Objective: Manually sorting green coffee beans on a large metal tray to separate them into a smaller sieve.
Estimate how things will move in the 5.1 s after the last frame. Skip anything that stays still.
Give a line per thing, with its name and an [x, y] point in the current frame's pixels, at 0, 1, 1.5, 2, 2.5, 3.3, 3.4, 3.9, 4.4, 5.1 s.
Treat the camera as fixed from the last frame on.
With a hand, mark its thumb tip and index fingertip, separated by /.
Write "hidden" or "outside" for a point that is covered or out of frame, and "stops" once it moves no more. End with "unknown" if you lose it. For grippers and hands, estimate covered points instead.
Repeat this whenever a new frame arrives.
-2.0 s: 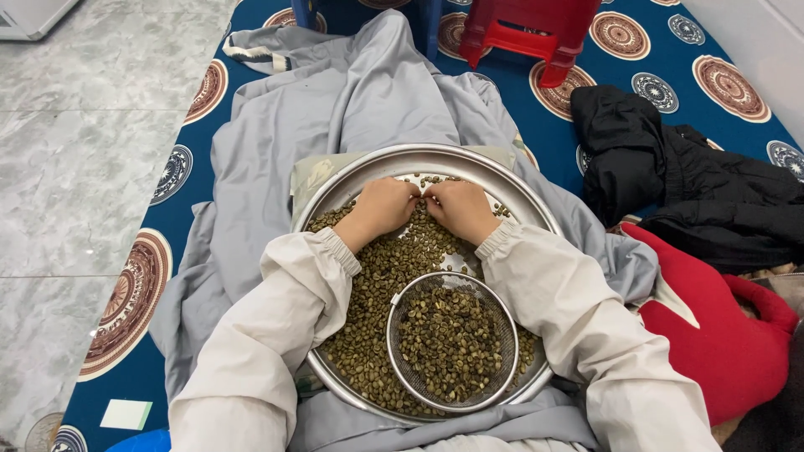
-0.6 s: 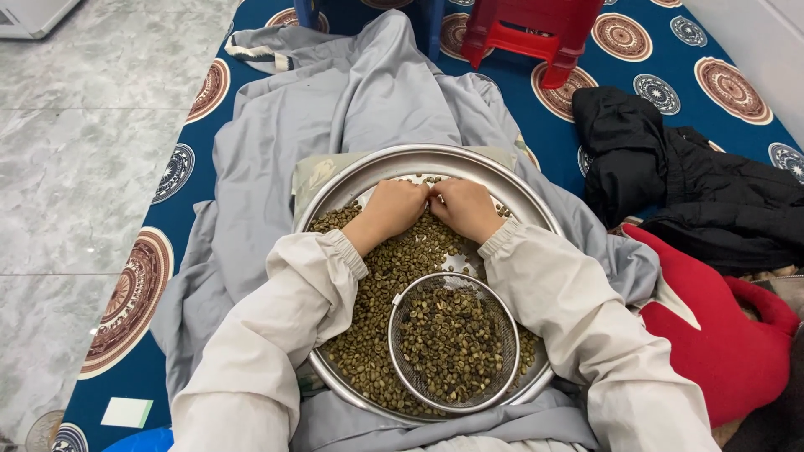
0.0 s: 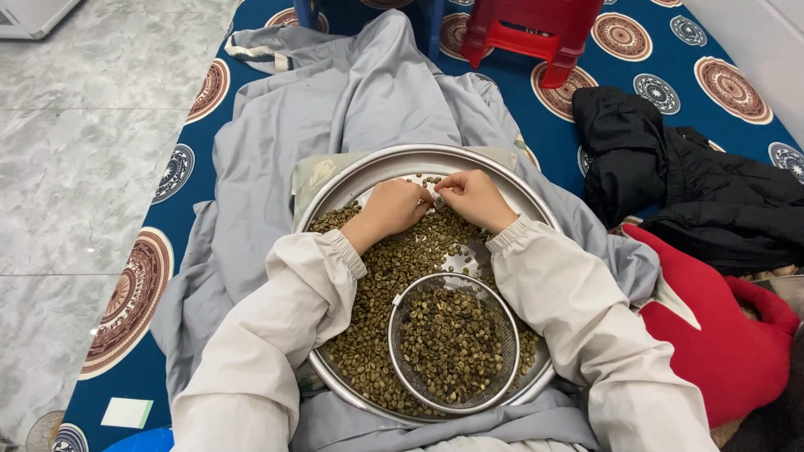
left hand: [425, 204]/[427, 204] [396, 175]/[411, 183] [405, 211]/[408, 210] [415, 210]/[410, 207] [385, 172]/[392, 172] [418, 200]/[423, 198] [419, 199]/[422, 201] [389, 189]/[384, 189] [389, 212]/[392, 211] [415, 201]/[413, 198]
right hand: [445, 196]/[438, 193] [438, 196]/[436, 197] [428, 200]/[424, 198] [422, 210]/[429, 208] [434, 184]/[429, 183] [457, 153]/[452, 157] [461, 154]/[455, 155] [431, 194]/[423, 188] [417, 209]/[413, 211] [431, 202]/[441, 201]

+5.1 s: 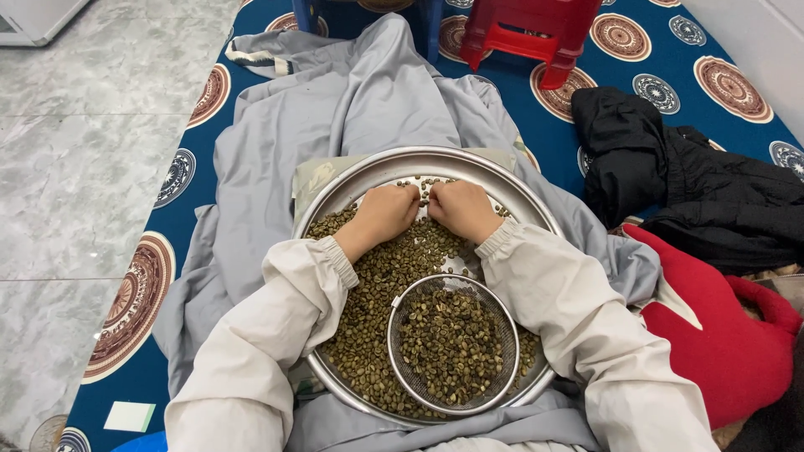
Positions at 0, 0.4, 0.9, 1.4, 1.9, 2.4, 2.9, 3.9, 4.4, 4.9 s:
left hand: [414, 203]/[412, 200] [389, 184]/[394, 188] [402, 193]/[407, 197] [396, 188]/[402, 193] [386, 212]/[387, 210] [396, 210]/[398, 204] [407, 205]/[408, 203] [412, 207]/[410, 202] [416, 198]/[413, 199] [380, 169]/[382, 172]
right hand: [430, 204]/[440, 203] [459, 156]/[456, 158] [431, 208]/[426, 207] [438, 202]/[436, 200] [456, 176]/[451, 175] [425, 201]/[420, 197] [421, 203]/[417, 205] [430, 205]/[423, 202] [427, 195]/[429, 195] [455, 160]/[444, 164]

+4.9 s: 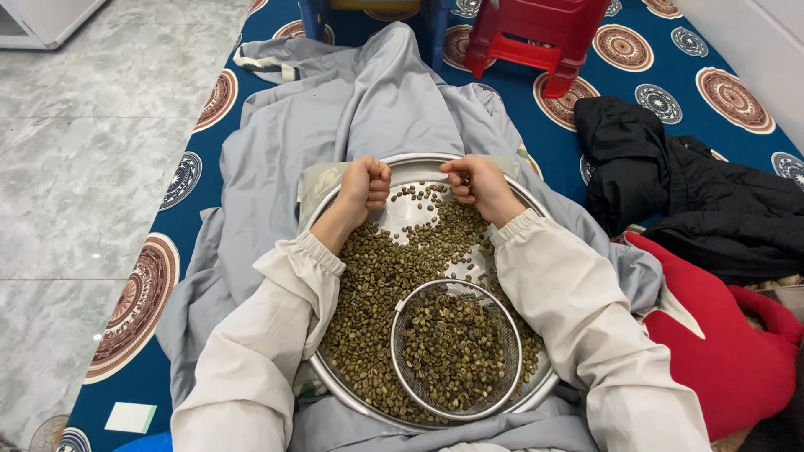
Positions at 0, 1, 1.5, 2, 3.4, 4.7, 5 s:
left hand: [380, 172]/[383, 175] [400, 174]/[399, 186] [399, 172]/[397, 185] [399, 183]/[398, 187] [398, 185]/[397, 188] [389, 190]/[391, 188] [412, 205]/[418, 216]
right hand: [455, 163]/[444, 167] [432, 194]/[427, 188] [462, 152]/[463, 157] [433, 188]/[427, 186] [444, 190]/[437, 188] [465, 216]/[460, 212] [453, 221]/[448, 215]

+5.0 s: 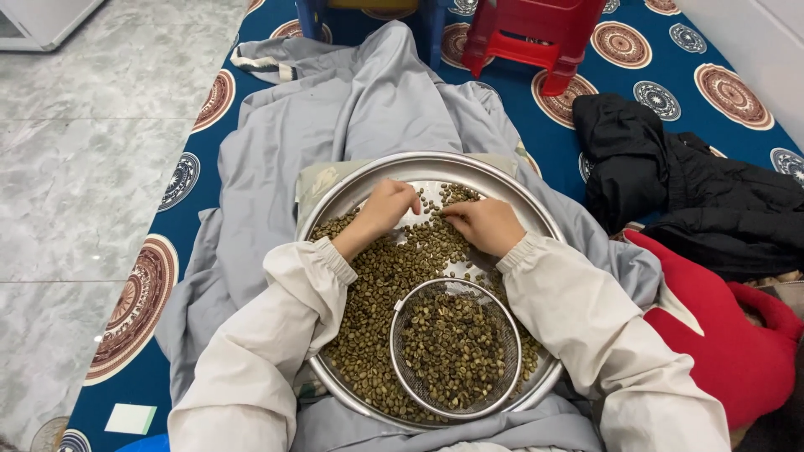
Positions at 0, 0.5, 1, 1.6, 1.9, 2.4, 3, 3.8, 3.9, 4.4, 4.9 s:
left hand: [411, 204]/[418, 215] [421, 203]/[423, 201] [416, 202]/[416, 198] [420, 204]/[420, 200] [422, 202]/[428, 201] [420, 206]/[422, 203] [429, 216]/[432, 215] [398, 185]/[398, 193] [397, 184]/[403, 193] [382, 189]/[400, 183] [399, 228]/[399, 224]
right hand: [453, 219]/[447, 213] [440, 203]/[435, 196] [470, 176]/[464, 177] [439, 200]/[442, 200] [460, 170]/[456, 177] [440, 208]/[433, 203] [456, 169]/[454, 172] [433, 215]/[430, 212] [433, 213]/[433, 211] [462, 181]/[453, 175] [427, 223]/[421, 218]

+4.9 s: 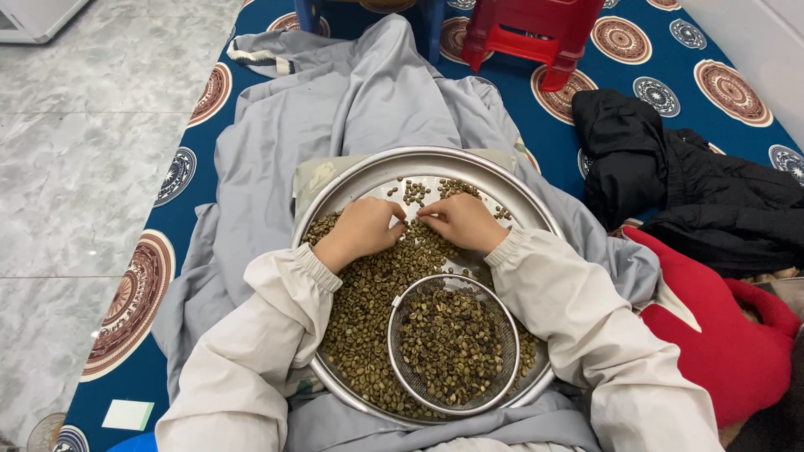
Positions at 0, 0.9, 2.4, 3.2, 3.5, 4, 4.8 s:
left hand: [398, 226]/[398, 221] [406, 221]/[406, 219] [395, 197]/[393, 206] [409, 214]/[420, 223] [422, 239]/[429, 238] [425, 243]/[429, 240] [421, 221]/[419, 217]
right hand: [426, 221]/[421, 216] [426, 211]/[424, 205] [444, 226]/[429, 223] [462, 199]/[456, 200] [457, 206]/[443, 208] [443, 216]/[436, 212] [461, 219]/[452, 220]

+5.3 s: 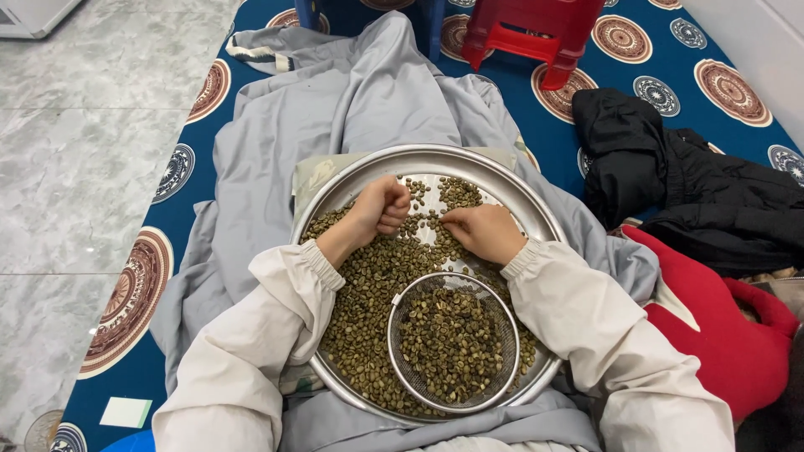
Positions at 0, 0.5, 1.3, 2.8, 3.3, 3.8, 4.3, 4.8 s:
left hand: [401, 191]/[395, 201] [422, 218]/[422, 214] [413, 181]/[405, 191] [387, 212]/[388, 214] [388, 189]/[390, 190] [413, 204]/[422, 203] [415, 209]/[422, 209] [429, 217]/[429, 214]
right hand: [450, 227]/[446, 221] [444, 223]/[439, 217] [439, 216]/[439, 215] [442, 202]/[438, 198] [457, 257]/[487, 254] [459, 206]/[459, 200] [455, 206]/[445, 195] [447, 206]/[444, 199]

